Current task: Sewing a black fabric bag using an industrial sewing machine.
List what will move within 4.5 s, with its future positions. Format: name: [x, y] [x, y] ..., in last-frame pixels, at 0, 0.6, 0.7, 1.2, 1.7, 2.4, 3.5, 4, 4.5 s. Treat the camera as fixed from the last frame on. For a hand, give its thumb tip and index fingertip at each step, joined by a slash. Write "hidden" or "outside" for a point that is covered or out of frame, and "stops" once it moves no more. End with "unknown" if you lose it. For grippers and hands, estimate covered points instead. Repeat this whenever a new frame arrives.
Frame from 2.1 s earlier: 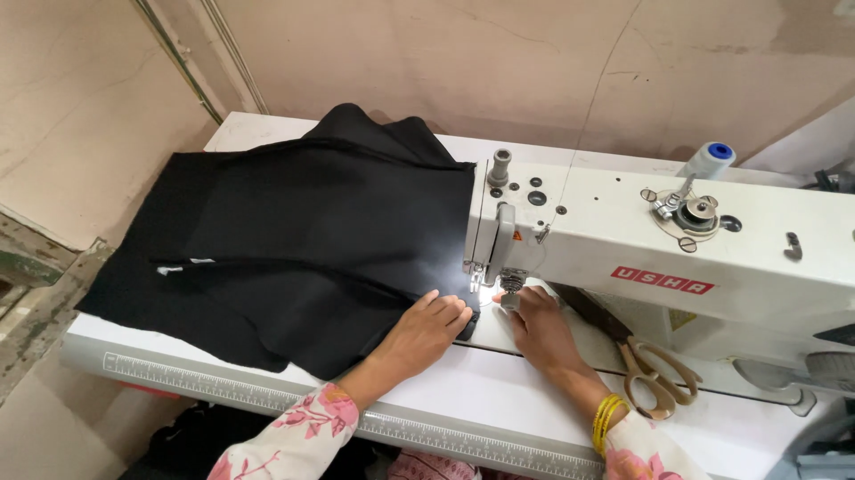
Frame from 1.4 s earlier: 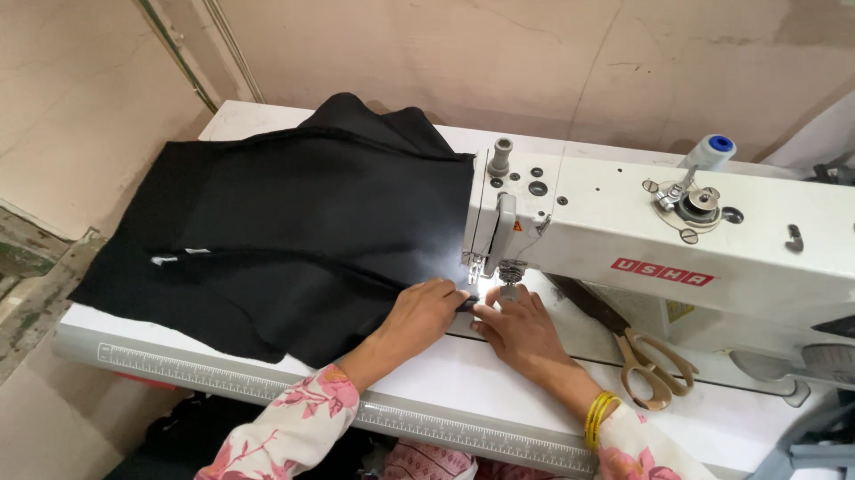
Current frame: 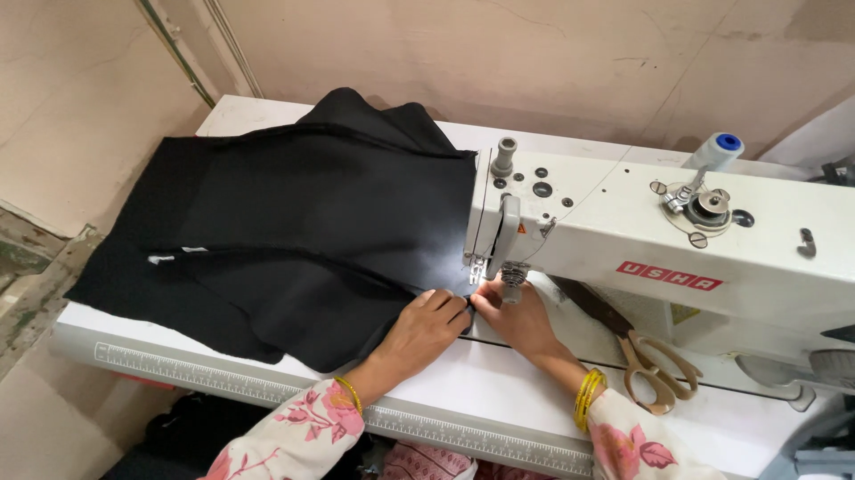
black fabric bag panel: [294, 209] [290, 209] [290, 209] [291, 206] [289, 201] [289, 200] [274, 236] [252, 310] [253, 290]
left hand: [453, 328]/[462, 317] [444, 319]/[461, 299] [441, 321]/[457, 307] [438, 312]/[460, 291] [443, 302]/[465, 280] [444, 298]/[462, 275] [363, 379]/[350, 320] [382, 400]/[405, 357] [359, 346]/[390, 322]
right hand: [474, 298]/[479, 297] [485, 314]/[473, 300] [487, 317]/[472, 301] [474, 314]/[474, 296] [478, 310]/[479, 292] [492, 305]/[491, 294] [445, 380]/[451, 353] [420, 415]/[418, 390] [366, 412]/[381, 388]

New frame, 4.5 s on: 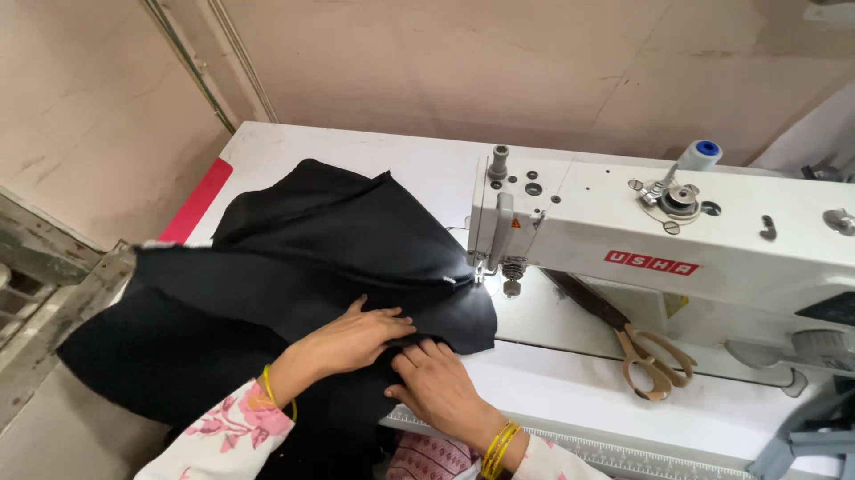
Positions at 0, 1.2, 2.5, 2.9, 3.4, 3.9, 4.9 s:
black fabric bag panel: [287, 283] [302, 309] [305, 313] [306, 313] [305, 309] [305, 285] [307, 259]
left hand: [380, 337]/[409, 315] [368, 341]/[398, 318] [375, 347]/[398, 324] [375, 347]/[397, 326] [380, 354]/[399, 332] [380, 331]/[396, 311] [391, 278]/[404, 265]
right hand: [388, 394]/[401, 372] [486, 352]/[493, 325] [491, 349]/[484, 341] [483, 354]/[483, 337] [492, 354]/[488, 347] [506, 352]/[479, 330] [498, 300]/[492, 291]

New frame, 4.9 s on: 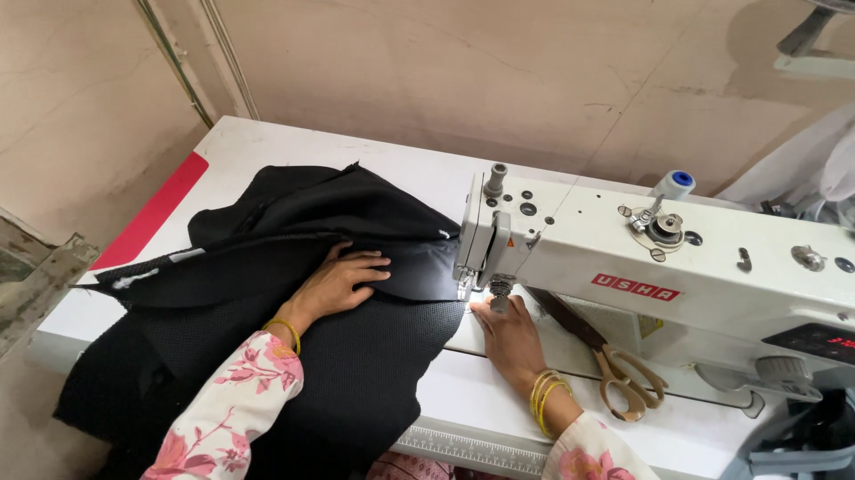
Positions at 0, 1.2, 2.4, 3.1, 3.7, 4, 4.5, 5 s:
black fabric bag panel: [281, 269] [272, 280] [253, 326] [262, 310] [238, 319] [280, 280] [254, 352] [229, 368]
left hand: [369, 292]/[383, 278] [397, 303]/[408, 293] [400, 408]/[416, 374] [251, 469]/[272, 445] outside/[282, 475] [294, 452]/[306, 442] outside outside
right hand: [480, 318]/[474, 308] [409, 431]/[410, 382] [446, 397]/[437, 379] outside/[236, 475] [186, 463]/[120, 460] [123, 456]/[63, 450] outside outside

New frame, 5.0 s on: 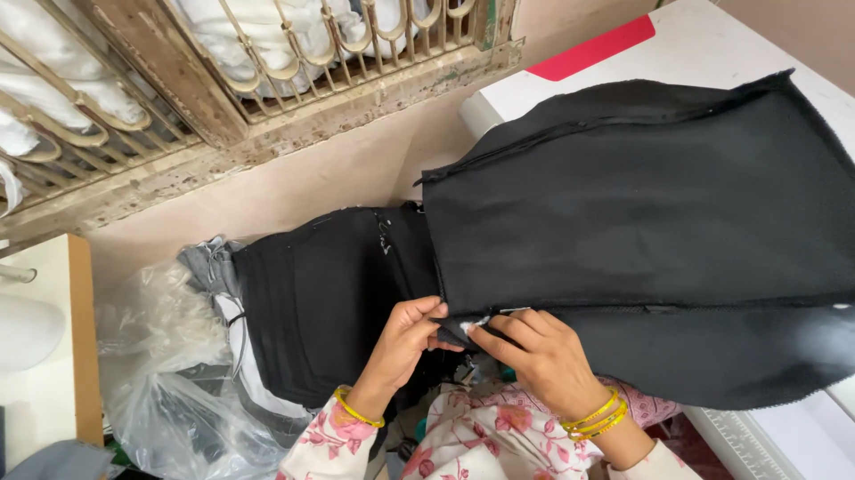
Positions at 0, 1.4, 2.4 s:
black fabric bag panel: [635, 216] [622, 229] [620, 201]
left hand: [442, 316]/[456, 312] [404, 301]/[414, 293] [390, 249]/[407, 241]
right hand: [507, 350]/[473, 325] [514, 345]/[510, 330] outside

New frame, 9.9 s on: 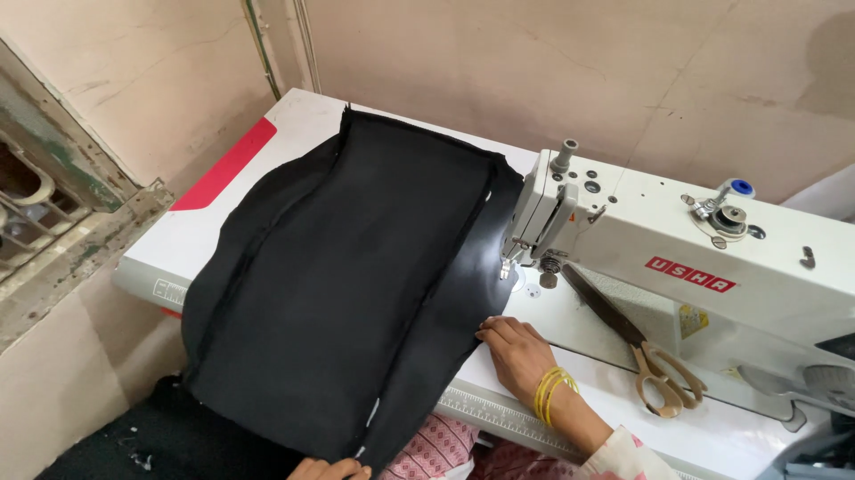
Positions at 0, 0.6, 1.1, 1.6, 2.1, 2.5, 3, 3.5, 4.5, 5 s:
black fabric bag panel: [350, 277] [371, 264] [372, 251] [371, 267] [377, 265] [391, 231] [404, 212] [396, 213] [403, 216] [390, 217]
left hand: [364, 478]/[371, 466] [442, 448]/[447, 427] [432, 406]/[439, 392] [448, 435]/[454, 424] [479, 428]/[483, 402] [478, 376]/[489, 357] [465, 353]/[481, 338] [465, 347]/[472, 335] [471, 344]/[475, 333] [452, 360]/[461, 349]
right hand: [489, 345]/[480, 336] [518, 298]/[506, 290] [500, 314]/[488, 300] [512, 336]/[496, 325] [527, 315]/[506, 304] [527, 305]/[509, 288] [500, 348]/[490, 333] [498, 355]/[488, 346] [493, 346]/[488, 341] [487, 363]/[485, 362]

